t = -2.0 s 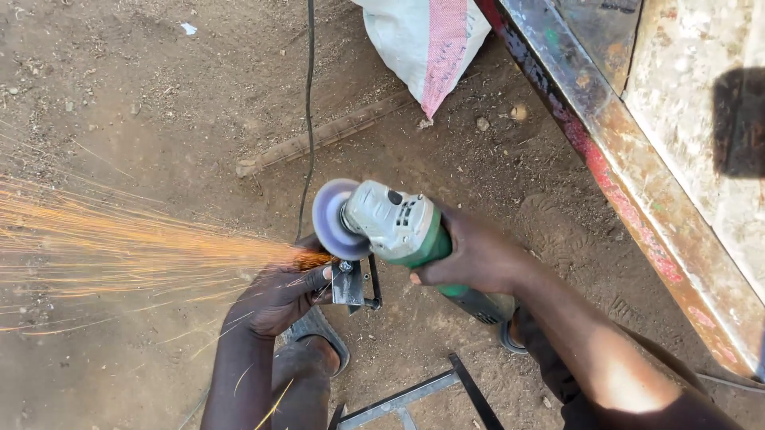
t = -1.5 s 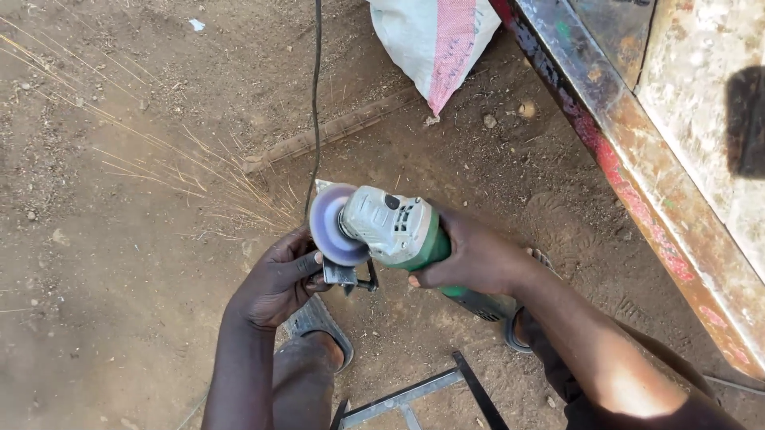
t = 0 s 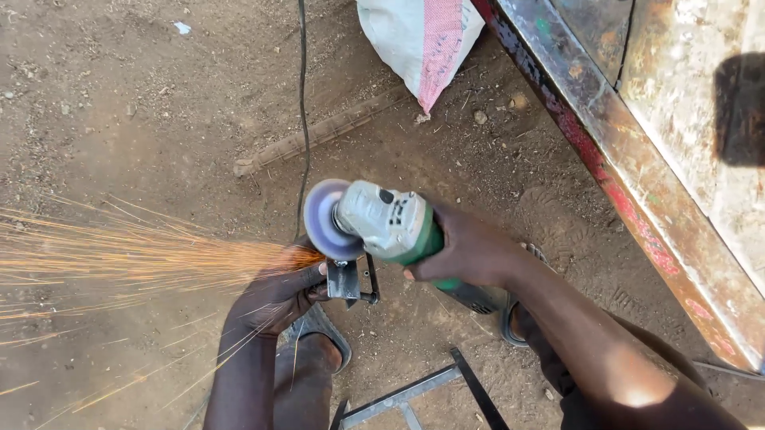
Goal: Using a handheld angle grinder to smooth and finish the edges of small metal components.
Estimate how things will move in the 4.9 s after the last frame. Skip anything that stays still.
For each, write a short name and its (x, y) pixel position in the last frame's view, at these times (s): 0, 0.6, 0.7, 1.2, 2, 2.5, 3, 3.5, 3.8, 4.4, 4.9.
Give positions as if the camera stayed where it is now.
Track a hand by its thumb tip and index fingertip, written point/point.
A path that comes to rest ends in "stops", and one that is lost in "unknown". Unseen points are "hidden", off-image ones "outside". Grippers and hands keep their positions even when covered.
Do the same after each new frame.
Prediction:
green angle grinder: (402, 233) (401, 223) (402, 229) (402, 220) (405, 211) (439, 183) (412, 203) (409, 206) (413, 199) stops
metal bracket with bolts: (345, 277) (345, 270) (340, 276) (335, 260) (350, 271) (333, 240) (341, 255) (348, 258) (344, 251) (352, 256) (354, 258)
left hand: (331, 265)/(341, 230) (331, 264)/(341, 225) (326, 263)/(338, 226) (317, 255)/(328, 218) (340, 279)/(356, 236) (328, 250)/(336, 223) (340, 249)/(349, 229) (347, 249)/(357, 231) (342, 248)/(351, 230) (352, 250)/(362, 234) (354, 251)/(364, 233)
right hand: (420, 272)/(405, 216) (413, 274)/(401, 216) (417, 273)/(404, 218) (412, 264)/(399, 209) (412, 258)/(408, 205) (425, 221)/(439, 172) (412, 250)/(418, 198) (408, 250)/(419, 199) (410, 245)/(422, 195) (409, 242)/(419, 191) (410, 238)/(417, 188)

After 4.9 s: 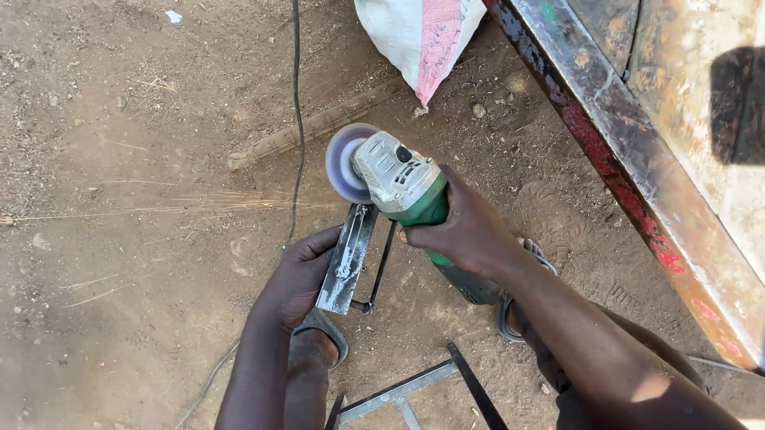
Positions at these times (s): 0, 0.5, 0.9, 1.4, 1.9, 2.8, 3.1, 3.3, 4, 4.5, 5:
green angle grinder: (412, 193) (412, 192) (409, 200) (408, 199) (406, 201) (403, 202) (388, 222) (390, 216) (391, 219) (393, 220) (398, 213)
metal bracket with bolts: (350, 253) (349, 252) (346, 255) (344, 253) (333, 248) (326, 235) (325, 248) (314, 245) (313, 248) (308, 223) (302, 213)
left hand: (351, 247)/(361, 228) (349, 246)/(359, 225) (346, 242)/(355, 223) (345, 242)/(355, 223) (334, 238)/(342, 218) (325, 228)/(332, 220) (329, 229)/(336, 226) (320, 226)/(329, 222) (315, 224)/(327, 226) (303, 225)/(309, 201) (300, 222)/(299, 189)
right hand: (408, 234)/(415, 182) (409, 237)/(417, 184) (409, 244)/(418, 192) (406, 242)/(416, 191) (403, 246)/(411, 195) (399, 250)/(407, 189) (396, 264)/(395, 209) (402, 259)/(400, 204) (405, 262)/(400, 211) (397, 266)/(402, 214) (394, 263)/(404, 209)

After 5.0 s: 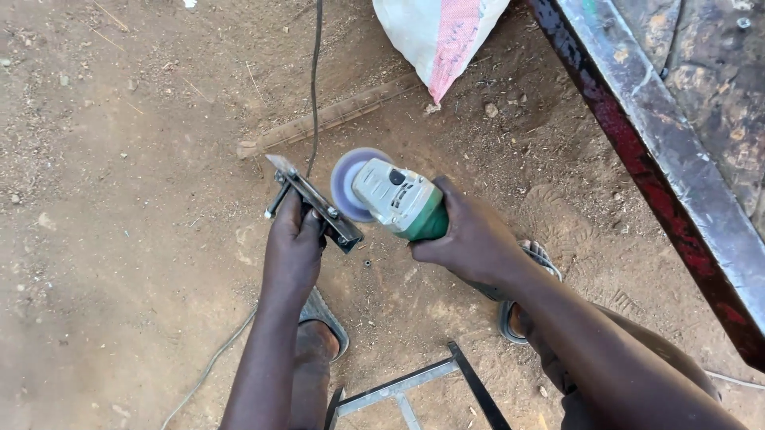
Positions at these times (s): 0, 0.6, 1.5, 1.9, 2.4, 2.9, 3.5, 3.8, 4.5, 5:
green angle grinder: (412, 208) (412, 208) (418, 199) (433, 188) (447, 176) (430, 182) (432, 180) (432, 182) (425, 202) (401, 229)
metal bracket with bolts: (316, 203) (312, 197) (307, 196) (313, 200) (333, 208) (333, 206) (352, 213) (347, 213) (300, 211) (300, 220)
left hand: (313, 212)/(313, 179) (317, 212)/(297, 166) (304, 200)/(307, 175) (302, 207)/(309, 177) (332, 225)/(332, 201) (338, 234)/(344, 206) (347, 242)/(359, 216) (341, 244)/(353, 217) (273, 208)/(287, 195) (261, 195)/(295, 193)
right hand: (407, 257)/(418, 204) (407, 257)/(417, 206) (411, 240)/(418, 193) (420, 226)/(434, 182) (427, 215)/(449, 173) (422, 226)/(441, 178) (421, 221)/(443, 170) (418, 222)/(443, 176) (413, 238)/(423, 190) (394, 261)/(393, 222)

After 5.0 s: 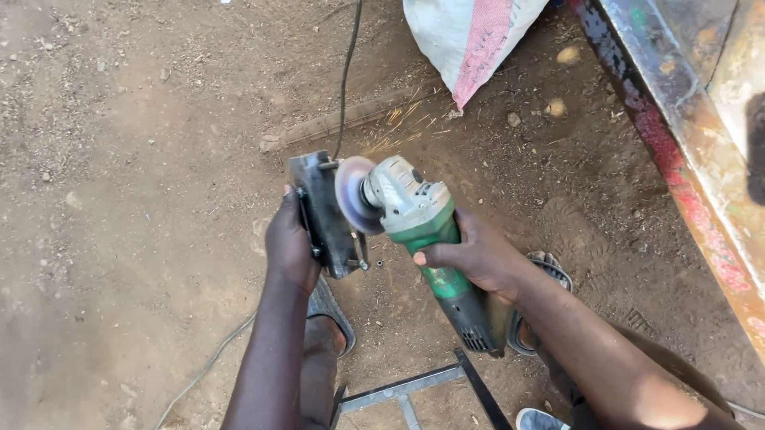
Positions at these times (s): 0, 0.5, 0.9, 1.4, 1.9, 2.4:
green angle grinder: (424, 229) (425, 231) (426, 228) (414, 237) (408, 239) (405, 239)
left hand: (289, 189)/(320, 188) (300, 186)/(324, 197) (286, 184)/(316, 193) (290, 190)/(320, 188) (292, 192)/(318, 191) (277, 191)/(304, 188)
right hand: (417, 260)/(416, 222) (416, 266)/(414, 228) (415, 265)/(413, 227) (414, 278)/(408, 228) (417, 284)/(414, 235) (414, 286)/(414, 238)

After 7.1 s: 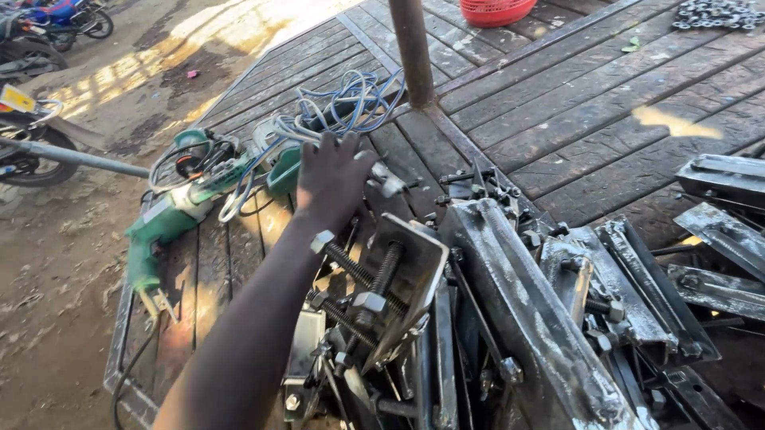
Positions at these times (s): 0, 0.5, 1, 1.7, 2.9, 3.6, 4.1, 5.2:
metal bracket with bolts: (382, 182) (350, 207) (198, 297) outside outside outside outside outside
left hand: (360, 172)/(362, 170) (346, 236)/(330, 224) (221, 345)/(198, 338) outside outside outside outside outside

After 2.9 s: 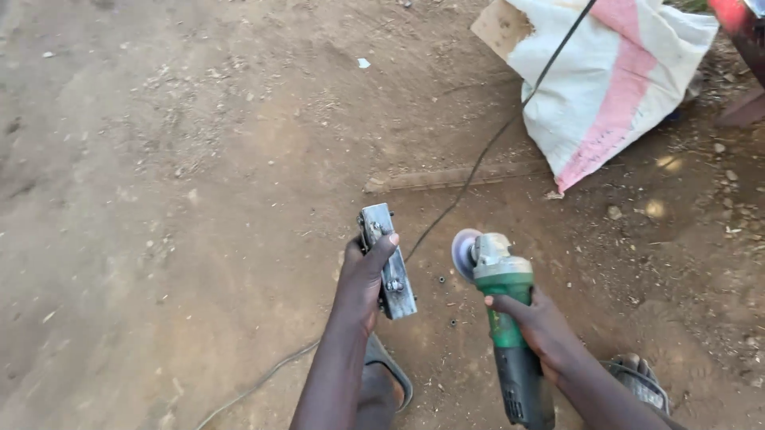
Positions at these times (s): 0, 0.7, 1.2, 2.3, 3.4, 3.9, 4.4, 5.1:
green angle grinder: (504, 296) (518, 302) (521, 295) (501, 303) (509, 303) (511, 290) (502, 302) (508, 299)
metal bracket with bolts: (387, 260) (386, 261) (407, 261) (388, 270) (403, 260) (423, 268) (419, 273) (414, 274)
left hand: (392, 236)/(381, 235) (386, 226)/(373, 235) (436, 266)/(391, 233) (367, 231)/(378, 236) (384, 242)/(403, 255) (407, 251)/(418, 264) (401, 261)/(411, 270) (402, 260)/(411, 267)
right hand: (483, 300)/(491, 287) (492, 306)/(507, 295) (495, 299)/(509, 290) (485, 334)/(490, 299) (496, 326)/(492, 297) (493, 320)/(503, 286) (494, 339)/(495, 297) (499, 337)/(496, 295)

